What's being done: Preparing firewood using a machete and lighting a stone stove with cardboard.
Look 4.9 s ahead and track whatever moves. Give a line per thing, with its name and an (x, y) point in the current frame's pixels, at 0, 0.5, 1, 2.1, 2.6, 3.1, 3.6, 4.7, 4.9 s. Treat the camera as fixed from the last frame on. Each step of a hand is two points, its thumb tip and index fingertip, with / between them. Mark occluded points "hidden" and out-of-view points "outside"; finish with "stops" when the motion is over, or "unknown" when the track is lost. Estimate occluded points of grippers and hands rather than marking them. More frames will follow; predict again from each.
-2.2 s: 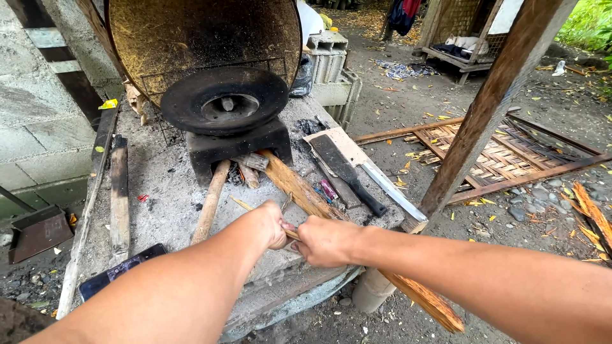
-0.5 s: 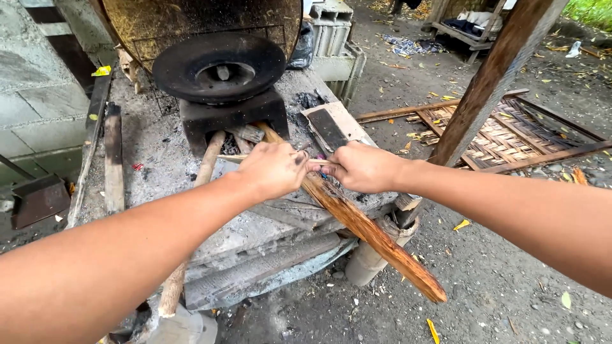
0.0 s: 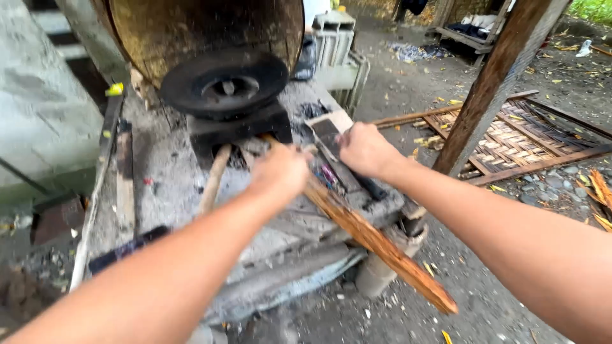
thin pale-edged wood strip: (275, 162) (218, 218) (205, 209) (198, 188) (195, 193) (189, 191) (232, 184) (310, 147) (309, 146)
short broken wood slat: (332, 158) (408, 212) (292, 189) (257, 146) hidden hidden hidden hidden hidden
long round wooden pole: (210, 191) (210, 191) (210, 191) (210, 191) (210, 191) (210, 191) (210, 191) (199, 229) (185, 235)
left hand: (303, 160)/(301, 171) (238, 204)/(235, 204) (214, 201)/(210, 203) (207, 176)/(207, 187) (201, 180)/(207, 186) (194, 181)/(198, 189) (235, 177)/(234, 174) (224, 177)/(224, 169) (220, 172)/(215, 167)
right hand: (343, 139)/(342, 145) (383, 179)/(378, 186) (291, 173)/(291, 179) (263, 136)/(262, 126) (252, 142)/(252, 146) (249, 140)/(245, 139) (255, 148)/(253, 156) (313, 152)/(316, 145) (312, 151)/(311, 144)

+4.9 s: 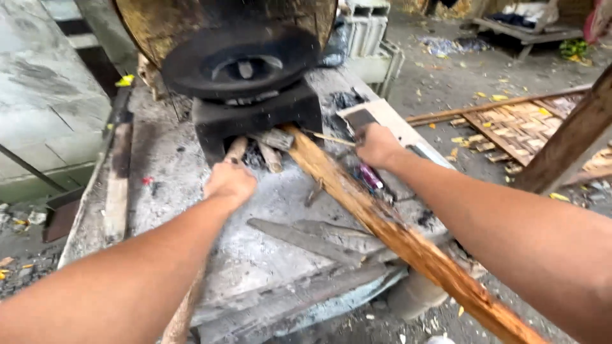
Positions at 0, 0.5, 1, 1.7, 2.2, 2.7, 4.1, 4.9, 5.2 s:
thin pale-edged wood strip: (356, 144) (381, 156) stops
long round wooden pole: (201, 258) (227, 259) (232, 247) (231, 249) (246, 152) (254, 164) (250, 164) (231, 266) (233, 266)
short flat grey wood piece: (274, 139) (274, 139) (274, 139) (274, 139) (274, 139) (274, 139) (274, 139) (274, 139) (289, 150)
short stubby stick: (271, 158) (280, 153) (280, 149) (282, 153) (283, 165) stops
left hand: (247, 175)/(242, 168) (256, 176)/(242, 157) (259, 177)/(249, 160) (261, 176)/(247, 159) (255, 176)/(249, 160) (248, 180)/(238, 167) (245, 186)/(240, 180) (245, 186)/(234, 172) (248, 194)/(237, 178)
right hand: (361, 150)/(359, 142) (286, 164)/(307, 153) (286, 165)/(303, 160) (295, 168)/(310, 164) (288, 165)/(304, 157) (303, 165)/(307, 164) (287, 162)/(297, 160) (296, 169)/(306, 164) (301, 159)/(311, 155)

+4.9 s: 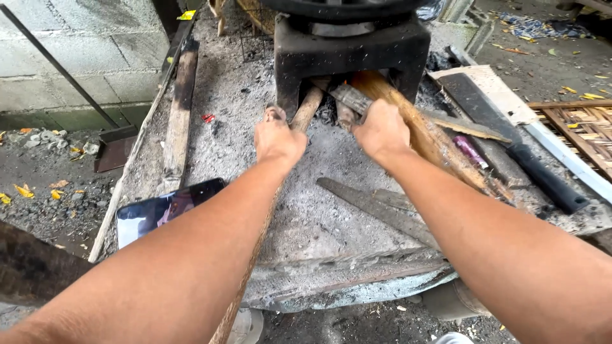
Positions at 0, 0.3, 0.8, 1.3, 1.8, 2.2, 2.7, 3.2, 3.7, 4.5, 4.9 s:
long round wooden pole: (265, 225) (268, 225) (269, 226) (267, 231) (266, 223) (264, 219) (263, 218) (263, 217) (261, 210) stops
short flat grey wood piece: (350, 97) (351, 103) (352, 103) (350, 100) (349, 96) (349, 94) (352, 92) (361, 95) (369, 90) (390, 69) (393, 67)
short stubby stick: (344, 115) (344, 115) (344, 115) (344, 115) (344, 115) (344, 115) (344, 115) (344, 115) (344, 115) (344, 115) (352, 98)
left hand: (294, 136)/(282, 118) (296, 146)/(284, 126) (298, 144)/(283, 132) (297, 147)/(284, 129) (304, 141)/(283, 125) (304, 140)/(284, 124) (307, 139)/(284, 123) (307, 141)/(287, 128) (308, 138)/(285, 125) stops
right hand: (356, 126)/(368, 123) (364, 115)/(377, 112) (366, 117)/(369, 112) (346, 124)/(366, 129) (360, 123)/(370, 119) (346, 113)/(371, 104) (357, 114)/(375, 104) (352, 132)/(370, 131) (355, 121)/(370, 123) (352, 95)/(368, 86) (352, 117)/(362, 98)

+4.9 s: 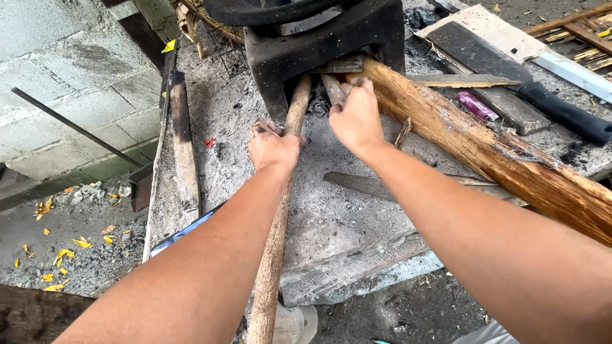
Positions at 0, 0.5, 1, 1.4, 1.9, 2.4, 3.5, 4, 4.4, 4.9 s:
long round wooden pole: (277, 220) (274, 219) (270, 213) (265, 207) (273, 213) (269, 215) (270, 217) (266, 221) (267, 240) (271, 124)
short flat grey wood piece: (341, 65) (341, 65) (341, 65) (341, 65) (341, 65) (341, 65) (341, 65) (333, 82) (343, 80) (343, 80)
short stubby stick: (333, 90) (332, 92) (336, 88) (344, 89) (345, 88) (344, 91) (346, 107) stops
long flat grey wood strip: (368, 186) (368, 186) (368, 186) (368, 186) (368, 186) (368, 186) (368, 186) (368, 186) (368, 186) (377, 210)
left hand: (305, 138)/(279, 133) (302, 140)/(283, 134) (303, 124)/(277, 112) (299, 122)/(278, 112) (304, 123)/(284, 110) (300, 125)/(283, 113) (298, 130)/(281, 117) (298, 128)/(279, 118) (303, 143)/(281, 114) (307, 145)/(296, 125)
right hand: (341, 106)/(347, 83) (335, 114)/(355, 103) (343, 112)/(354, 105) (355, 116)/(363, 108) (347, 112)/(360, 107) (349, 112)/(360, 109) (378, 76)/(379, 70) (342, 93)/(342, 80) (361, 145)/(361, 143) (355, 174)/(356, 166)

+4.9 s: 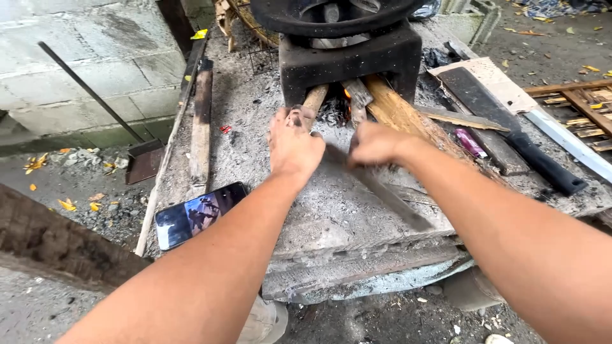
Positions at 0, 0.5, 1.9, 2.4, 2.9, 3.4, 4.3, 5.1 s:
long round wooden pole: (314, 100) (314, 100) (314, 100) (314, 100) (314, 100) (314, 100) (307, 80) (307, 104)
long flat grey wood strip: (378, 187) (352, 138) (347, 98) (344, 105) (345, 98) (341, 104) (340, 106) (340, 99)
left hand: (316, 137)/(310, 118) (347, 143)/(345, 148) (348, 121)/(352, 124) (337, 123)/(341, 127) (330, 127)/(331, 130) (335, 126)/(337, 132) (312, 110)/(317, 102) (323, 111)/(322, 95)
right hand: (353, 172)/(355, 165) (345, 118)/(351, 122) (359, 102)/(357, 110) (359, 115)/(365, 118) (363, 103)/(374, 102) (358, 114)/(369, 111) (385, 89)/(383, 89) (350, 113)/(351, 111)

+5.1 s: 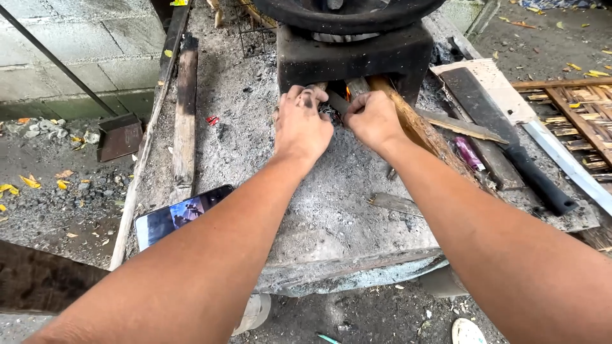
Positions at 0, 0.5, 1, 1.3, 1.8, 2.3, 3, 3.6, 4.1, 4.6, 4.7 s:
long flat grey wood strip: (338, 103) (342, 108) (347, 114) (347, 114) (347, 114) (347, 114) (347, 114) (347, 114) hidden hidden hidden
small tapered grey wood strip: (396, 204) (396, 204) (396, 204) (411, 213) (325, 181) (333, 144) (333, 131) (340, 117) (345, 116) (340, 112) (341, 111)
small wood splinter: (392, 173) (392, 173) (392, 173) (403, 169) (395, 173) (394, 131) (354, 109) hidden hidden hidden hidden
left hand: (321, 118)/(321, 100) (339, 114)/(350, 99) (394, 201)/(396, 180) (388, 219)/(386, 194) (315, 189)/(307, 176) (334, 156)/(315, 152) (331, 144)/(317, 146) (348, 129)/(340, 140) (343, 117)/(340, 124) (334, 115)/(327, 115) (334, 115)/(327, 115)
right hand: (348, 119)/(349, 116) (350, 103)/(341, 109) (426, 163)/(420, 165) (423, 169)/(418, 169) (413, 163)/(383, 157) (392, 137)/(386, 137) (355, 97)/(354, 101) (403, 110)/(395, 111) (416, 112)/(407, 115) (419, 111)/(412, 115) (422, 108)/(414, 114)

